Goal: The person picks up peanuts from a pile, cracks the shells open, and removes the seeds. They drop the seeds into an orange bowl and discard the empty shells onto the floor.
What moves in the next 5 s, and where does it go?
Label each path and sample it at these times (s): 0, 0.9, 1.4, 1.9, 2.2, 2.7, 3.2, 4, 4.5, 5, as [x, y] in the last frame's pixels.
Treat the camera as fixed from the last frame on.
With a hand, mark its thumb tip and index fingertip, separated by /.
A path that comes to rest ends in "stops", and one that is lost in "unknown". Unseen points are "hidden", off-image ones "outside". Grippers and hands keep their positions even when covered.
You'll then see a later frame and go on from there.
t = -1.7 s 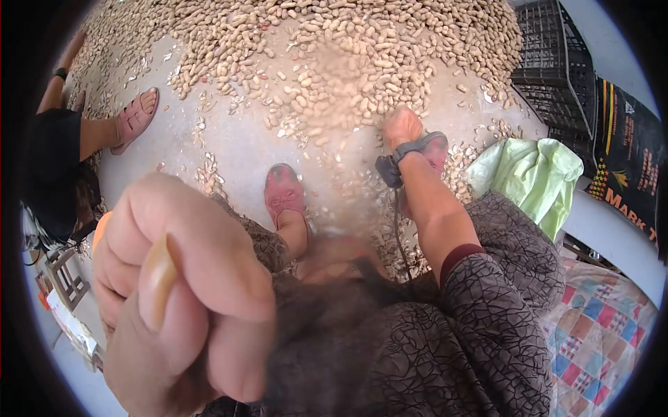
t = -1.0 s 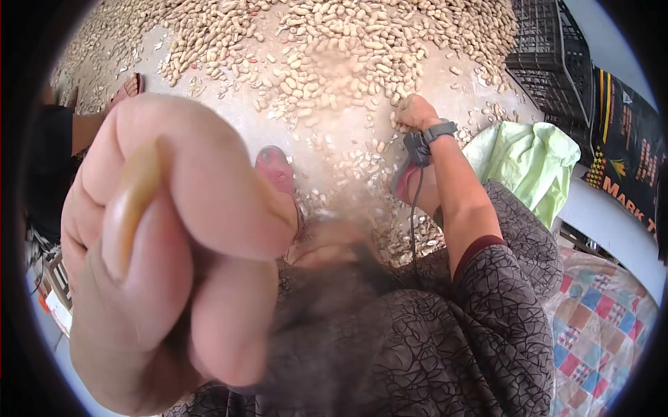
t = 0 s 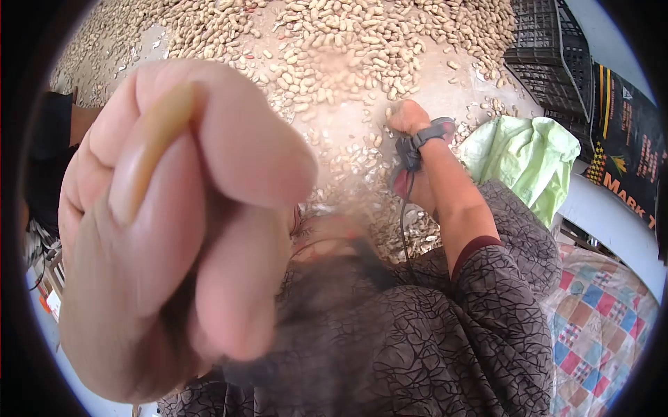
peanut in shell: hidden hidden hidden [363, 82] [373, 66] [471, 129] [563, 206] [590, 191] [551, 158] [566, 164]
left hand: [138, 158]/[193, 159] [90, 191]/[139, 197] [101, 134]/[138, 157] [78, 132]/[126, 124] [133, 100]/[205, 62] [484, 204]/[478, 140] [559, 242]/[568, 204] [579, 197]/[587, 171] [539, 104]/[550, 106] [562, 119]/[572, 120]
right hand: [392, 116]/[398, 114] [362, 73]/[356, 76] [350, 79]/[346, 82] [371, 71]/[350, 72] [390, 66]/[362, 49] [528, 90]/[480, 123] [613, 176]/[545, 197] [613, 204]/[577, 213] [584, 176]/[573, 189] [603, 179]/[571, 186]

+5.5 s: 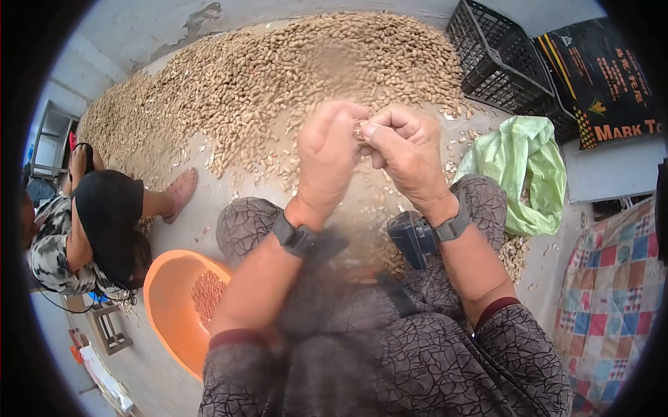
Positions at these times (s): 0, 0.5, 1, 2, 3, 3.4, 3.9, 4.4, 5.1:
peanut in shell: [359, 132] [354, 134] [366, 128] [375, 146] hidden hidden hidden hidden hidden
peanut in shell: hidden hidden hidden hidden hidden hidden [400, 156] [382, 141] [372, 125]
left hand: [345, 112]/[362, 110] [355, 117]/[362, 120] [351, 109]/[359, 112] [360, 138]/[368, 132] [373, 141]/[383, 149] [358, 136]/[370, 142] [389, 157]/[400, 152] [375, 142]/[379, 142] [364, 126]/[376, 121]
right hand: [368, 127]/[369, 139] [363, 136]/[362, 144] [382, 126]/[376, 132] [383, 138]/[379, 150] [379, 136]/[387, 147] [392, 140]/[393, 156] [393, 125]/[387, 149] [392, 107]/[367, 131] [384, 123]/[380, 125]

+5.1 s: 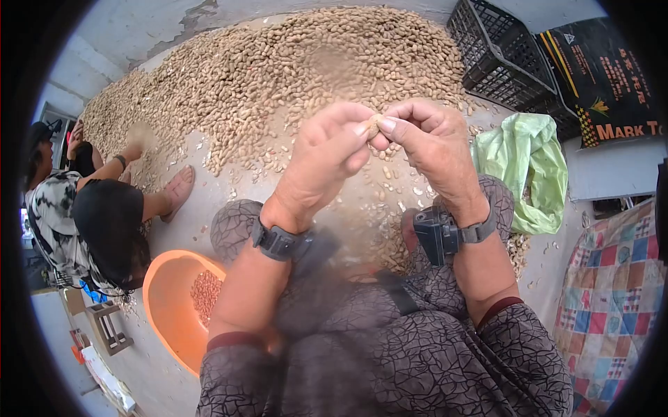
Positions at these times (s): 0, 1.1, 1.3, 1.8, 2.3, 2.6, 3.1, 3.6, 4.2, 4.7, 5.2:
peanut in shell: [374, 125] [381, 119] [377, 128] [379, 123] [373, 118] [382, 123] [367, 115] [354, 109] [328, 87] [338, 83] hidden
left hand: [365, 126]/[378, 120] [379, 129]/[399, 114] [372, 124]/[392, 110] [374, 123]/[388, 115] [361, 111]/[386, 115] [382, 128]/[403, 132] [364, 113]/[377, 123] [350, 106]/[361, 116] [320, 84]/[330, 89] [332, 83]/[344, 89] [368, 106]/[383, 110]
right hand: [386, 123]/[382, 125] [375, 131]/[363, 122] [392, 114]/[381, 113] [396, 119]/[387, 121] [372, 132]/[373, 119] [374, 132]/[366, 127] [368, 109]/[359, 122] [366, 100]/[361, 113] [352, 127]/[358, 110] [341, 132]/[349, 108] [368, 117]/[368, 104]

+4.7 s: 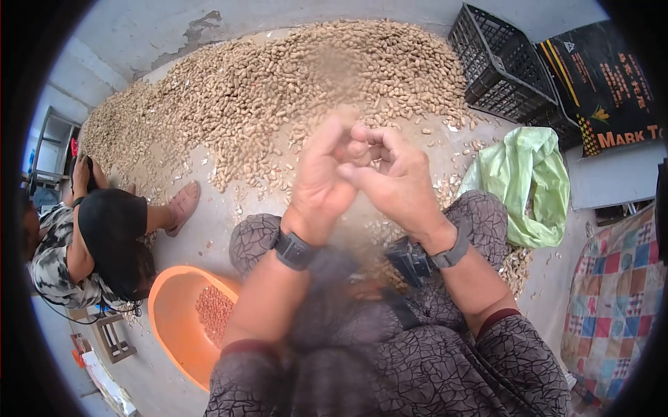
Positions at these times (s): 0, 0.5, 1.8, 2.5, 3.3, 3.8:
peanut in shell: [345, 115] hidden hidden [398, 149] [388, 129] [379, 147]
left hand: [339, 115]/[351, 120] [375, 140]/[390, 144] [395, 160]/[408, 161] [393, 169]/[415, 149] [384, 132]/[405, 133] [378, 155]/[384, 133]
right hand: [348, 165]/[356, 139] [375, 152]/[375, 136] [390, 150]/[382, 155] [388, 155]/[383, 154] [393, 130]/[383, 148] [391, 148]/[382, 150]

